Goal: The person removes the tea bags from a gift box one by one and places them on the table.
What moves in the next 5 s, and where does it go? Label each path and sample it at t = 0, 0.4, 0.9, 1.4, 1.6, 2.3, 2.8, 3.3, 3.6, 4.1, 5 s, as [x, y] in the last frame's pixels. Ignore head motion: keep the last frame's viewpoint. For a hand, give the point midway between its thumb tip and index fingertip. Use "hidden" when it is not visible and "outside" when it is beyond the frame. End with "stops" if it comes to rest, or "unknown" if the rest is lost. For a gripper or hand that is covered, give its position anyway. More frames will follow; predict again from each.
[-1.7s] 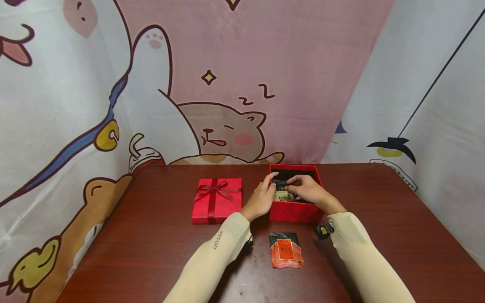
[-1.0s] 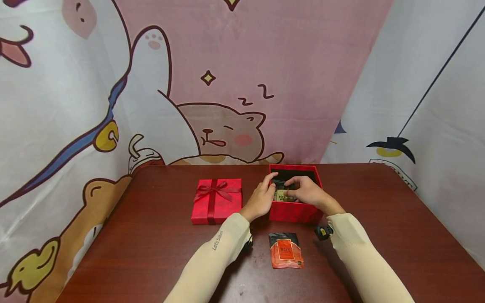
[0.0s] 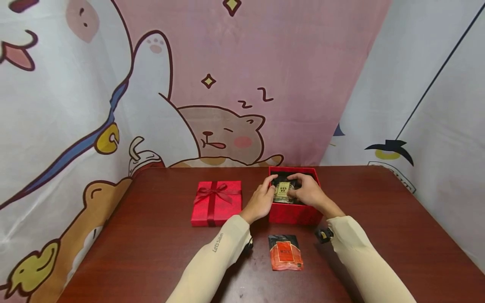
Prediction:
yellow and black tea bag: [283, 190] [284, 189] [285, 187] [286, 186] [286, 186] [289, 188] [291, 188] [292, 189] [294, 191] [295, 193] [297, 201]
right hand: [293, 185] [293, 184] [294, 184] [297, 183] [297, 183] [300, 184] [302, 184] [303, 186] [304, 187] [305, 190] [307, 197]

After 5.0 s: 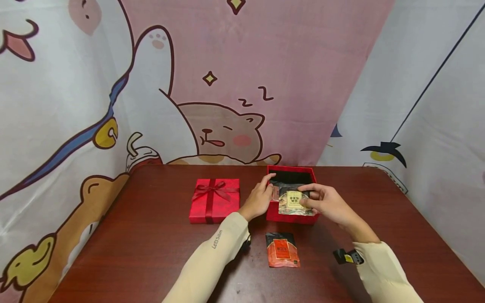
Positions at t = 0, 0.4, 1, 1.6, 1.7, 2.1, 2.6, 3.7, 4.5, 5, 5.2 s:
yellow and black tea bag: [295, 199] [295, 202] [296, 207] [298, 212] [300, 214] [302, 220] [304, 225] [312, 233] [315, 239] stops
right hand: [305, 195] [304, 198] [305, 203] [308, 210] [308, 211] [311, 218] [314, 223] [322, 231] [325, 237] stops

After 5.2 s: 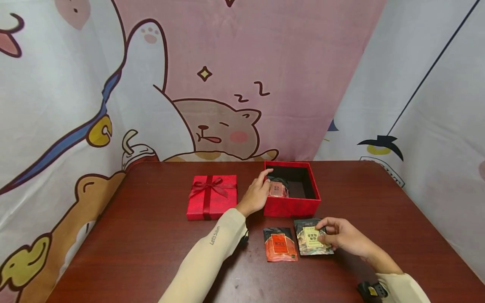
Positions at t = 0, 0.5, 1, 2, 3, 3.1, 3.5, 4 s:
right hand: [322, 235] [321, 237] [318, 233] [324, 233] [329, 233] [330, 233] [332, 231] [333, 225]

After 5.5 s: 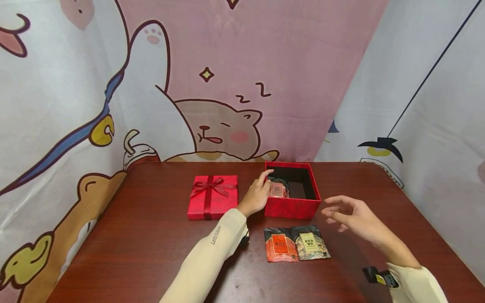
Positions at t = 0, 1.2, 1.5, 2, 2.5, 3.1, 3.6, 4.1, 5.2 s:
right hand: [331, 207] [324, 192] [321, 190] [315, 185] [311, 184] [306, 181] [303, 179] [300, 178] [294, 177]

